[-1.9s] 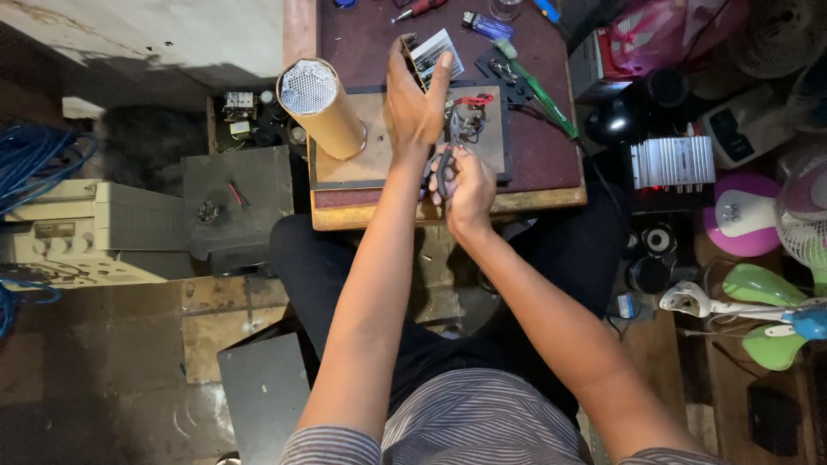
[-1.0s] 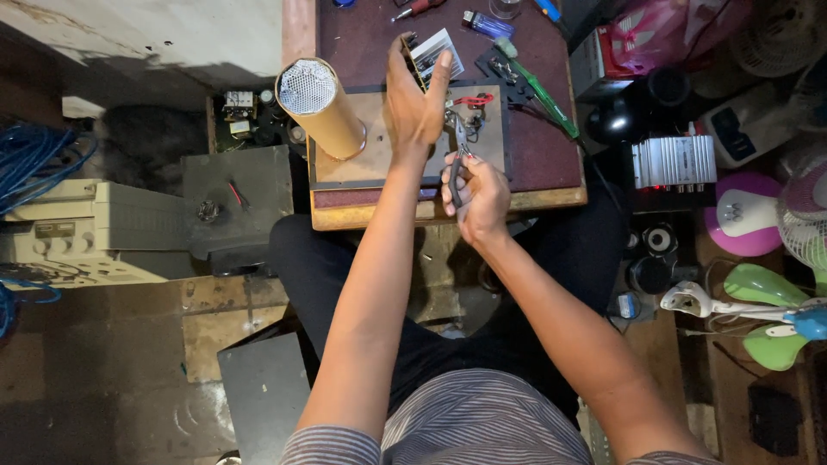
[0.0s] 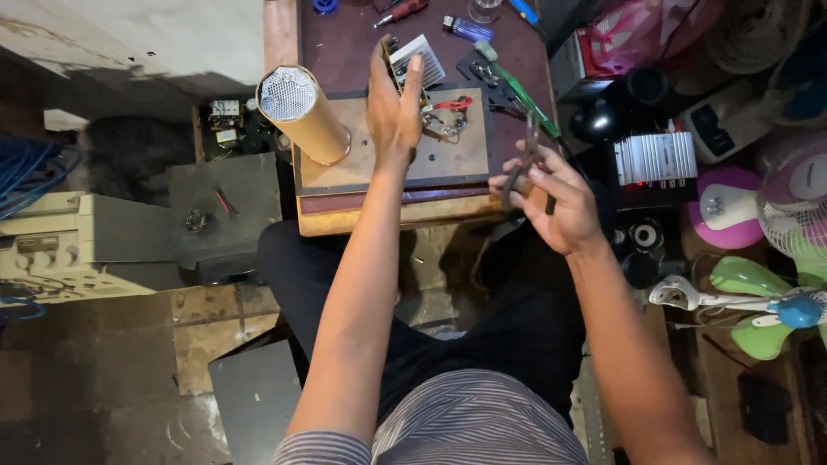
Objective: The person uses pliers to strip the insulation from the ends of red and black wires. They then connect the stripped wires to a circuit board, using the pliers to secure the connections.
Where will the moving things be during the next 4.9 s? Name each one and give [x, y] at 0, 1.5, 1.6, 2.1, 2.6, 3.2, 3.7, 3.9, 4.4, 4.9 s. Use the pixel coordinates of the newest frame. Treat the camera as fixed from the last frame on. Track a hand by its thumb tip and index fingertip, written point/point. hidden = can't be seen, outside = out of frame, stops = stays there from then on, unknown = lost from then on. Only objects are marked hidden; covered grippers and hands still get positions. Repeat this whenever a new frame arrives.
black-handled pliers: [529, 161] [441, 157] [440, 152] [444, 139] [444, 138] [459, 152] [465, 120] [455, 124] stops
right hand: [533, 171]/[519, 148] [447, 147]/[424, 156] [443, 143]/[421, 155] [450, 131]/[426, 141] [448, 134]/[431, 145] [457, 137]/[444, 147] [488, 122]/[491, 134] [477, 125]/[482, 132] stops

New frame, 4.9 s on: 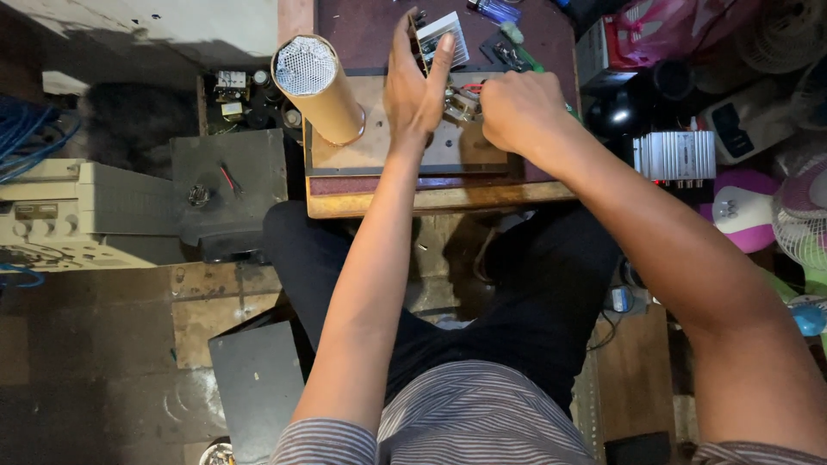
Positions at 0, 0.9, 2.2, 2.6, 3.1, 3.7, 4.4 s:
right hand: [503, 110]/[503, 122] [494, 110]/[499, 123] [503, 120]/[510, 127] [507, 107]/[514, 119] [500, 125]/[509, 127] [495, 122]/[502, 103] [494, 120]/[509, 126]

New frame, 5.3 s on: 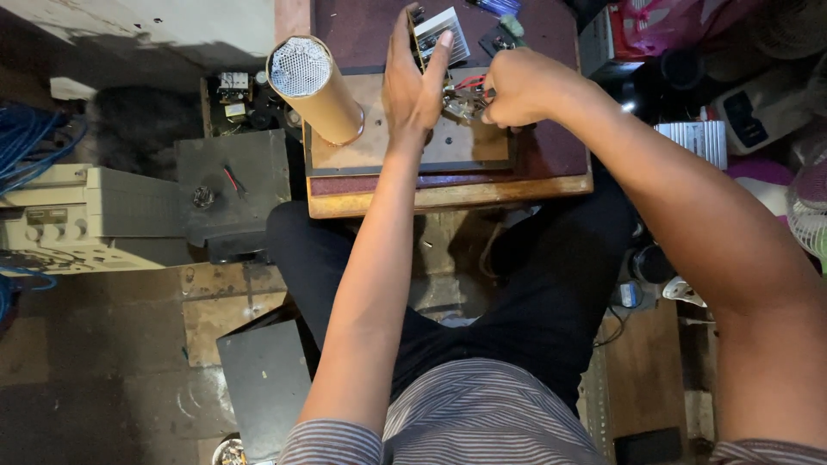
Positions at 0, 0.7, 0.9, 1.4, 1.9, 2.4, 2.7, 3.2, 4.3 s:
right hand: [487, 118]/[502, 121] [489, 112]/[518, 110] [492, 112]/[514, 112] [490, 117]/[511, 117] [502, 111]/[518, 96] [485, 111]/[510, 113] stops

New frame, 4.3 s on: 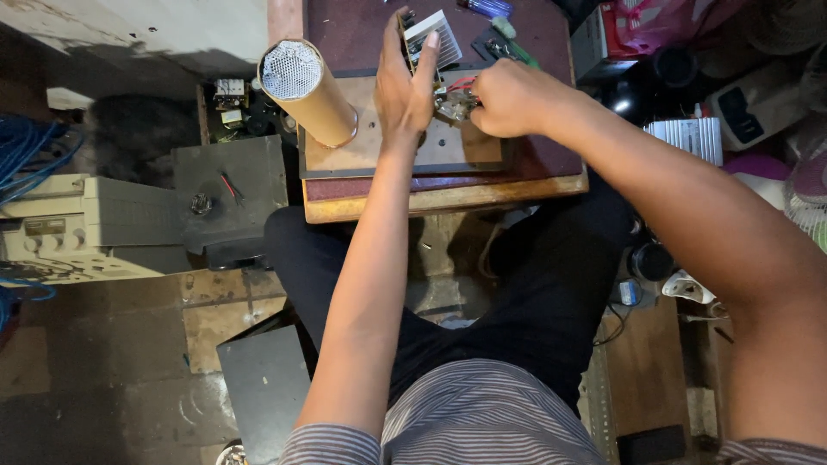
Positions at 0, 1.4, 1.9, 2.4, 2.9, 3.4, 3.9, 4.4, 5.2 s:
black-handled pliers: [469, 101] [469, 97] [491, 78] [514, 88] [531, 144] [534, 141] [490, 96] [477, 95] [490, 95]
circuit board with heatsink: [426, 52] [425, 51] [422, 53] [420, 54] [421, 53] [421, 58] [419, 63] stops
left hand: [430, 38]/[404, 8] [424, 39]/[401, 7] [412, 37]/[390, 9] [410, 37]/[392, 7] [414, 41]/[387, 2] [417, 47]/[386, 1] [409, 68]/[392, 4] [400, 80]/[395, 6] [392, 74]/[398, 8]
right hand: [478, 114]/[507, 115] [492, 109]/[506, 112] [506, 76]/[517, 88] [523, 114]/[504, 64] [524, 158]/[532, 117] [531, 148]/[536, 139] [474, 97]/[472, 71] [470, 100]/[470, 85] [481, 101]/[483, 80]

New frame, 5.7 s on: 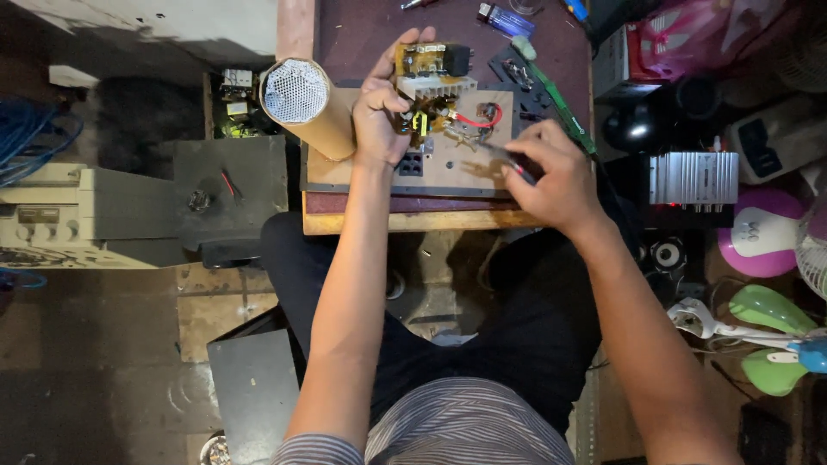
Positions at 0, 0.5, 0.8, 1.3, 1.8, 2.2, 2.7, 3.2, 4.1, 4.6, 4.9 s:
black-handled pliers: [512, 160] [533, 158] [534, 157] [535, 188] stops
circuit board with heatsink: [432, 89] [431, 83] [433, 81] [437, 82] [441, 81] [442, 81] [453, 68] [447, 70] [440, 72] [421, 92] [417, 113]
red wires with white connector: [478, 121] [478, 121] [478, 121] [457, 103] [445, 116] [448, 116] [471, 113] [480, 116] [519, 103] [529, 84] [520, 98]
left hand: [406, 103]/[418, 33] [416, 84]/[414, 25] [422, 76]/[408, 24] [429, 80]/[405, 18] [434, 75]/[404, 27] [430, 71]/[401, 26] [460, 117]/[418, 23] [453, 119]/[417, 24] [450, 124]/[416, 17] [442, 140]/[393, 46] [442, 152]/[377, 74]
right hand: [509, 166]/[506, 147] [526, 163]/[537, 148] [531, 153]/[543, 150] [453, 102]/[483, 128] [456, 112]/[480, 115] [460, 115]/[483, 109] [470, 109]/[484, 112] [470, 103]/[483, 126] [526, 85]/[513, 82] [537, 55]/[520, 62] [522, 75]/[506, 77]

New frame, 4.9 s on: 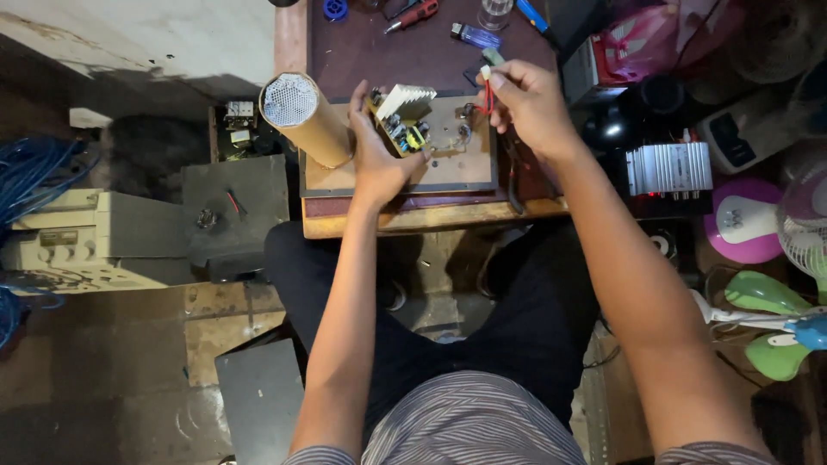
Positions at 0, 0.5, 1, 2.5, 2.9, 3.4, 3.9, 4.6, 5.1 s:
circuit board with heatsink: [403, 119] [400, 142] [403, 157] stops
red wires with white connector: [488, 93] [494, 111] [491, 120] [493, 123] stops
left hand: [426, 150]/[364, 84] [430, 175]/[360, 122] [440, 185]/[361, 147] [490, 154]/[498, 159] [492, 158]/[499, 163] [494, 158]/[498, 164] [493, 150]/[498, 159] [492, 149]/[492, 172] [494, 160]/[493, 169]
right hand: [492, 77]/[479, 81] [504, 105]/[492, 106] [503, 114]/[495, 108] [497, 145]/[496, 139] stops

